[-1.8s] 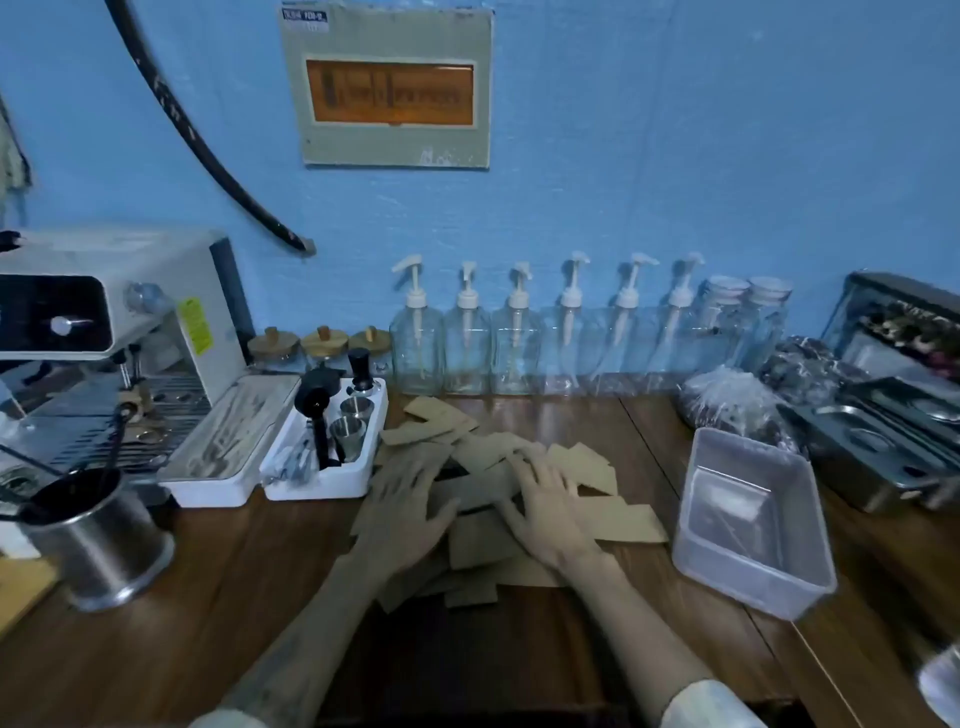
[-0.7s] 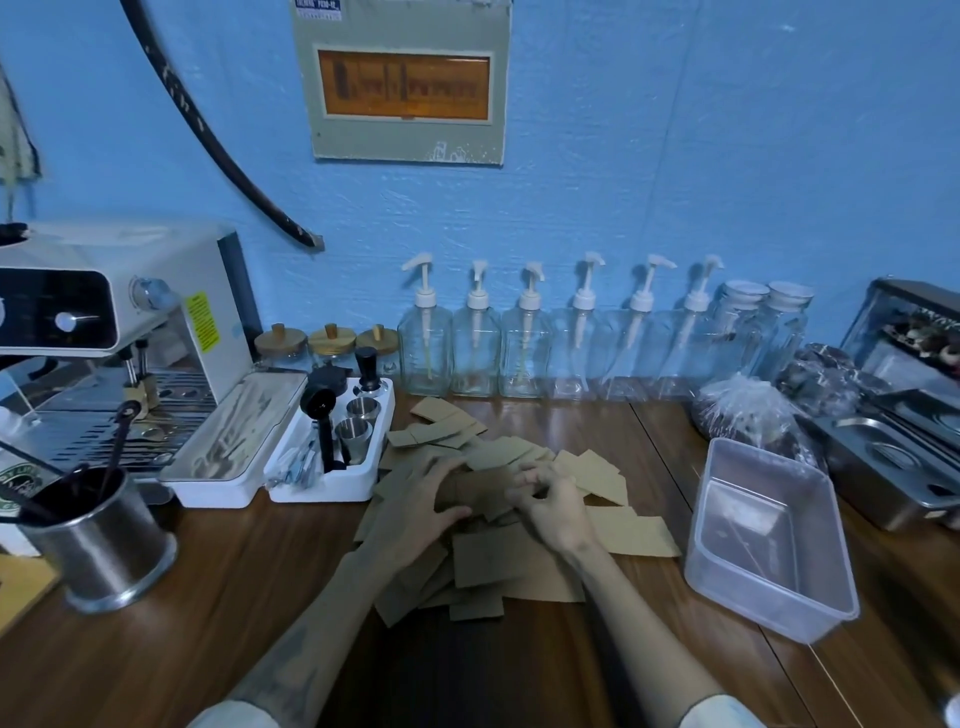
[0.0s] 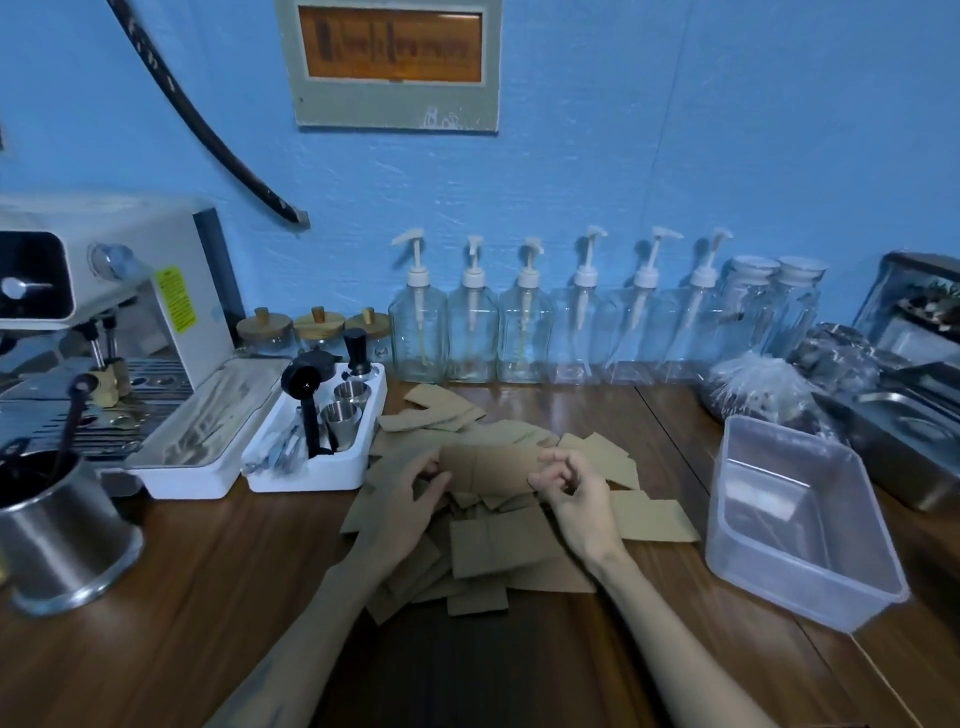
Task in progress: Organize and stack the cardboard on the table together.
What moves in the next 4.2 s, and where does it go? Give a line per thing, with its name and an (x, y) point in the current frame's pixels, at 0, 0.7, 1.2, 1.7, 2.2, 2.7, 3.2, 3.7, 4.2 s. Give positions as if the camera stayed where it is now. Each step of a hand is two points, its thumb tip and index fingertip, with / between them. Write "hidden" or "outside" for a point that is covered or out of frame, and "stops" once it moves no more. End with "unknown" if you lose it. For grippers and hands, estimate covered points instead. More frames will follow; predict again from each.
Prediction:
brown cardboard piece: (492, 470) (500, 477) (519, 476) (508, 473) hidden hidden hidden hidden hidden
brown cardboard piece: (502, 542) (502, 542) (510, 543) (493, 507) (494, 508) (509, 489) (508, 490) (506, 489) (532, 496)
brown cardboard piece: hidden hidden hidden hidden hidden (407, 557) (411, 558) (400, 551) (482, 521)
left hand: (443, 472)/(444, 455) (451, 481)/(453, 449) (501, 570)/(481, 522) (474, 507)/(450, 491) (476, 506)/(472, 474) (393, 501)/(399, 488) (413, 546)/(385, 487) (385, 506)/(375, 491) (444, 482)/(431, 484)
right hand: (532, 477)/(537, 461) (537, 482)/(543, 473) (554, 485)/(563, 477) (553, 501)/(543, 460) (526, 521)/(523, 483) (545, 506)/(543, 469) (544, 508)/(542, 473) (543, 504)/(542, 469) (540, 512)/(532, 475)

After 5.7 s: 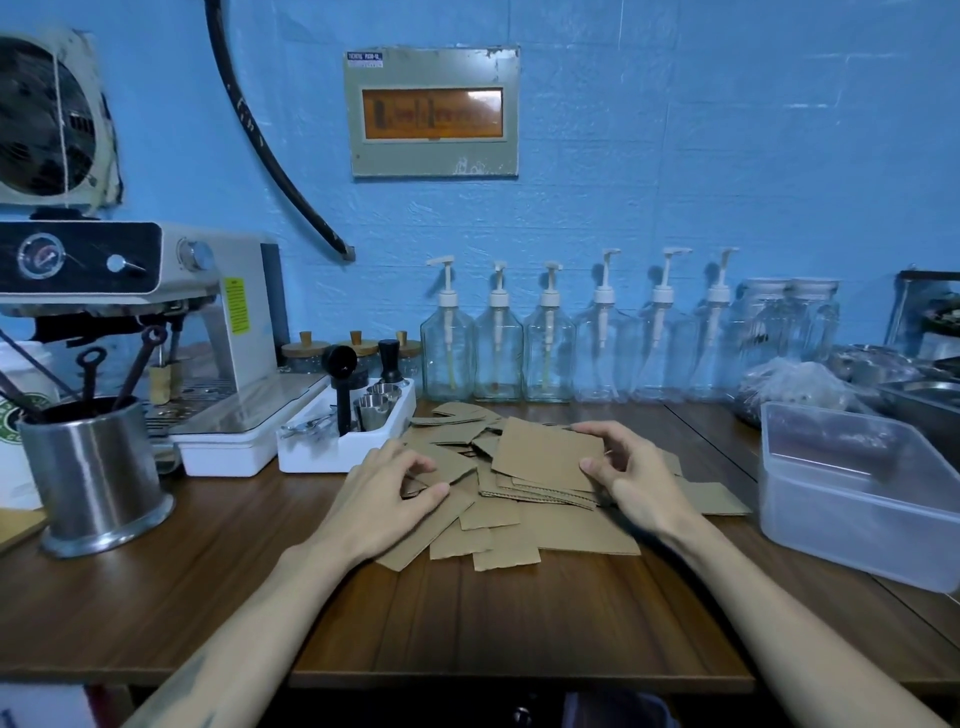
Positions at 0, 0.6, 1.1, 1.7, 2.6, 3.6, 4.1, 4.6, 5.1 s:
brown cardboard piece: (442, 462) (442, 462) (441, 474) (448, 442) (519, 456) (533, 456) stops
brown cardboard piece: (427, 528) (427, 528) (427, 528) (427, 528) (427, 528) (427, 528) (425, 528) (435, 527) (446, 485)
left hand: (447, 482)/(437, 467) (460, 477)/(429, 426) (461, 484)/(444, 444) (450, 428)/(435, 431) (486, 449)/(474, 423) (479, 449)/(474, 417) (452, 517)/(428, 501) (455, 531)/(444, 484) (445, 468)/(442, 457)
right hand: (583, 456)/(570, 426) (582, 457)/(570, 427) (580, 458)/(569, 428) (582, 456)/(569, 428) (582, 464)/(554, 427) (562, 460)/(557, 427) stops

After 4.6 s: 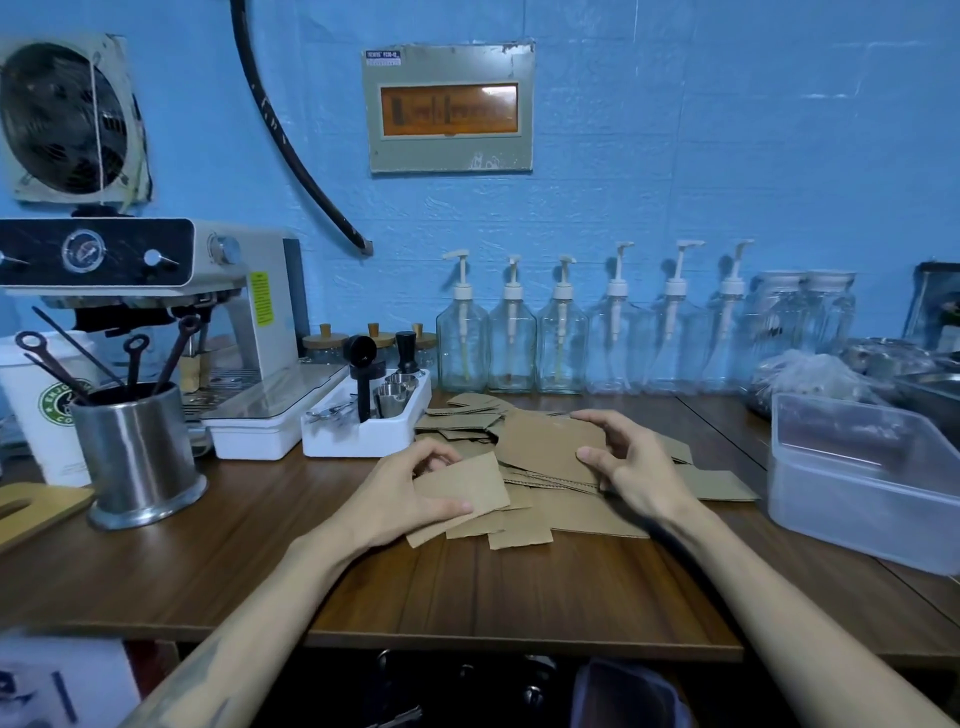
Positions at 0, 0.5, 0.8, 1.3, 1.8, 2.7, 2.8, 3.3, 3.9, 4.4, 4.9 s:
brown cardboard piece: (458, 495) (468, 457) (496, 441) (500, 441) (534, 454) (566, 415) (567, 409) (556, 406) (556, 409) (556, 408) (577, 415)
brown cardboard piece: hidden hidden hidden hidden hidden hidden hidden (479, 420) (480, 420) (462, 381) (512, 403)
left hand: (472, 511)/(461, 468) (462, 451)/(459, 441) (486, 441)/(460, 389) (486, 437)/(454, 422) (507, 453)/(503, 420) (464, 421)/(469, 423) (463, 413)/(468, 413) (485, 419)/(479, 408) (489, 427)/(482, 387) (460, 354)/(456, 330) (501, 413)/(489, 373)
right hand: (579, 449)/(570, 416) (575, 449)/(568, 414) (578, 449)/(568, 415) (582, 453)/(561, 418) (548, 469)/(540, 422) (589, 432)/(584, 395) (591, 423)/(584, 388) (585, 425)/(578, 392) stops

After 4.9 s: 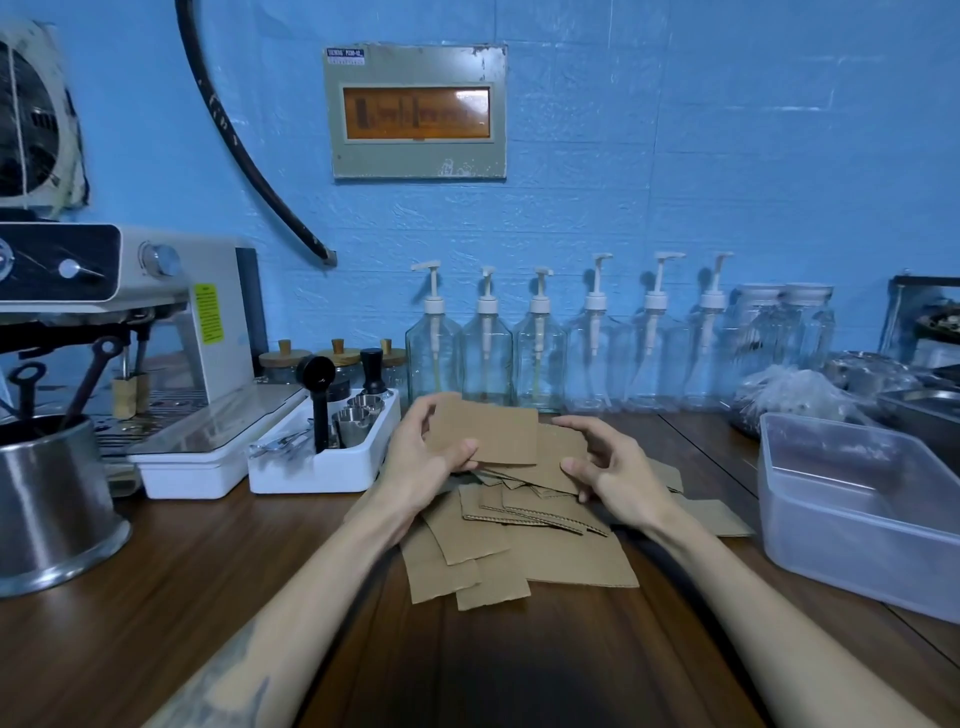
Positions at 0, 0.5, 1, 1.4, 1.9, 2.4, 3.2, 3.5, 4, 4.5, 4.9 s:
brown cardboard piece: (485, 432) (504, 453) (513, 452) (516, 458) (512, 464) (513, 463) (516, 457) (535, 450) stops
left hand: (472, 443)/(458, 398) (485, 452)/(468, 428) (471, 432)/(459, 435) (475, 444)/(464, 439) (496, 465)/(494, 397) (493, 464)/(499, 417) (443, 409)/(446, 399) (448, 420)/(446, 411) (442, 428)/(436, 427) (437, 425)/(432, 393) (447, 430)/(436, 410)
right hand: (565, 459)/(553, 423) (548, 466)/(543, 422) (565, 461)/(548, 421) (560, 466)/(543, 421) (536, 463)/(526, 417) (536, 465)/(530, 416) (550, 461)/(538, 421) (566, 454)/(554, 414) (562, 456)/(550, 418) stops

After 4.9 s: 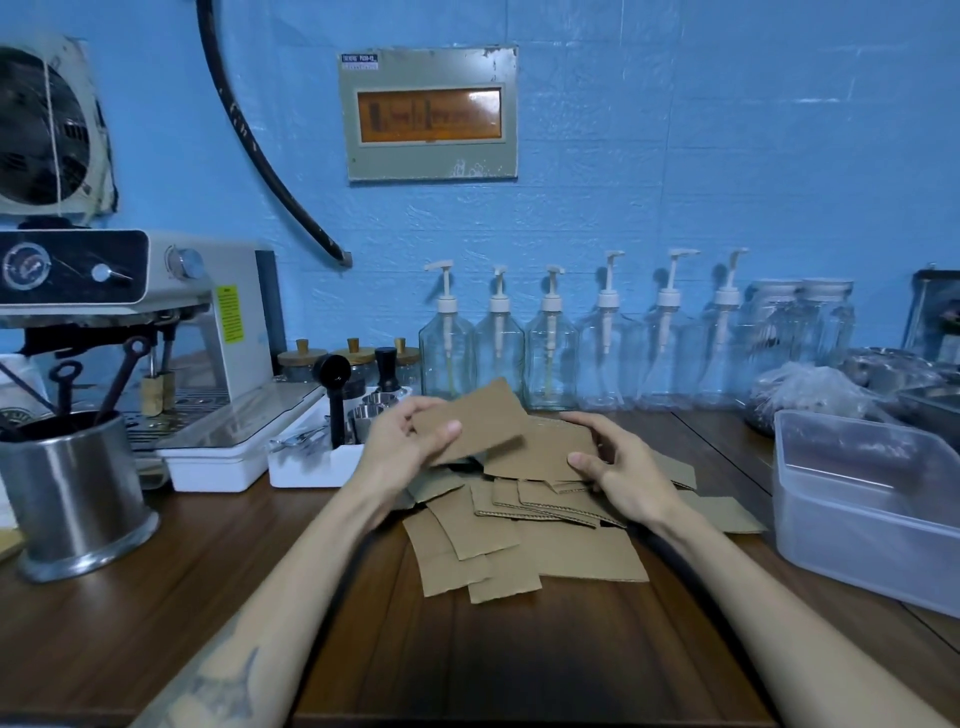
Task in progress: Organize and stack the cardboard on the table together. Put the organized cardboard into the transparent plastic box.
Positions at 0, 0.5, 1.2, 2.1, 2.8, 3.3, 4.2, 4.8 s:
brown cardboard piece: (473, 420) (517, 460) (519, 464) (658, 429) (852, 437) (829, 484) (815, 478) (814, 477)
left hand: (458, 427)/(448, 407) (503, 454)/(474, 424) (507, 462)/(496, 436) (615, 452)/(595, 410) (790, 471)/(807, 487) (770, 426)/(785, 471) (769, 458)/(774, 457) (767, 458)/(771, 458)
right hand: (570, 455)/(559, 417) (575, 454)/(549, 422) (538, 463)/(533, 433) (682, 434)/(682, 405) (881, 444)/(894, 413) (843, 482)/(853, 458) (831, 471)/(814, 441) (825, 482)/(817, 442)

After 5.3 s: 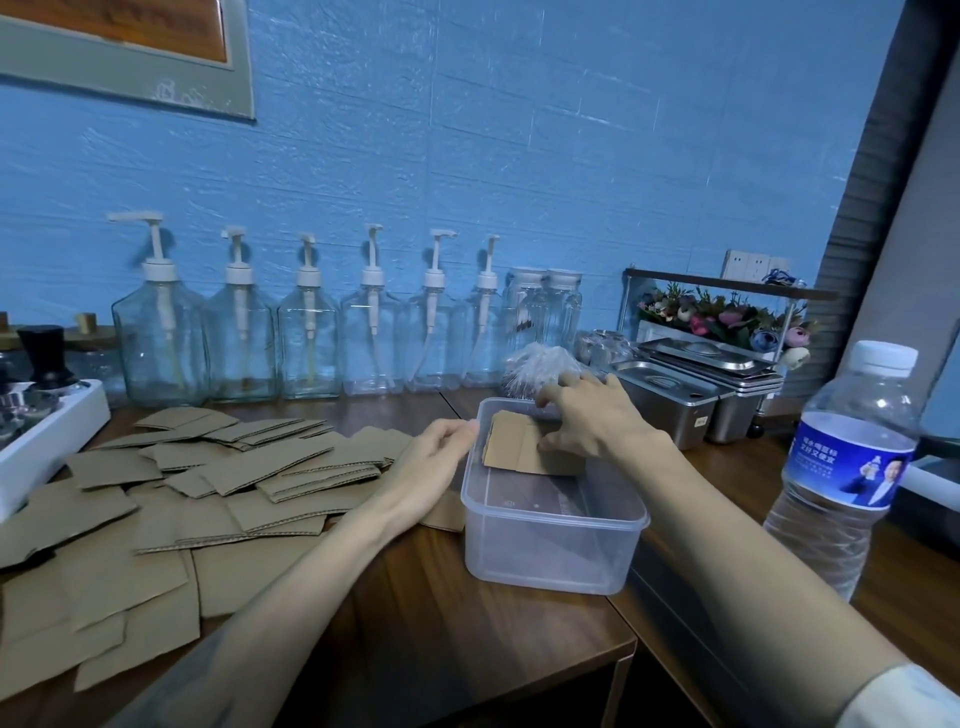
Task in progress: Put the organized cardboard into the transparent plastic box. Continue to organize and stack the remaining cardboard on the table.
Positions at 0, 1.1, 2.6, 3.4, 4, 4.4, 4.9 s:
brown cardboard piece: (262, 464) (262, 464) (303, 406) (275, 444) (279, 427) (292, 414) (277, 454)
brown cardboard piece: hidden hidden (202, 519) (221, 517) (187, 488) (183, 479) (209, 476)
left hand: (473, 421)/(477, 426) (187, 467)/(180, 450) (171, 464)/(179, 457) (181, 544)/(177, 486) (123, 523)/(126, 447) (97, 485)/(91, 440) (141, 469)/(131, 451)
right hand: (538, 441)/(541, 402) (255, 469)/(273, 449) (332, 413)/(335, 409) (306, 452)/(304, 443) (312, 439)/(312, 427) (321, 431)/(323, 420) (285, 468)/(282, 445)

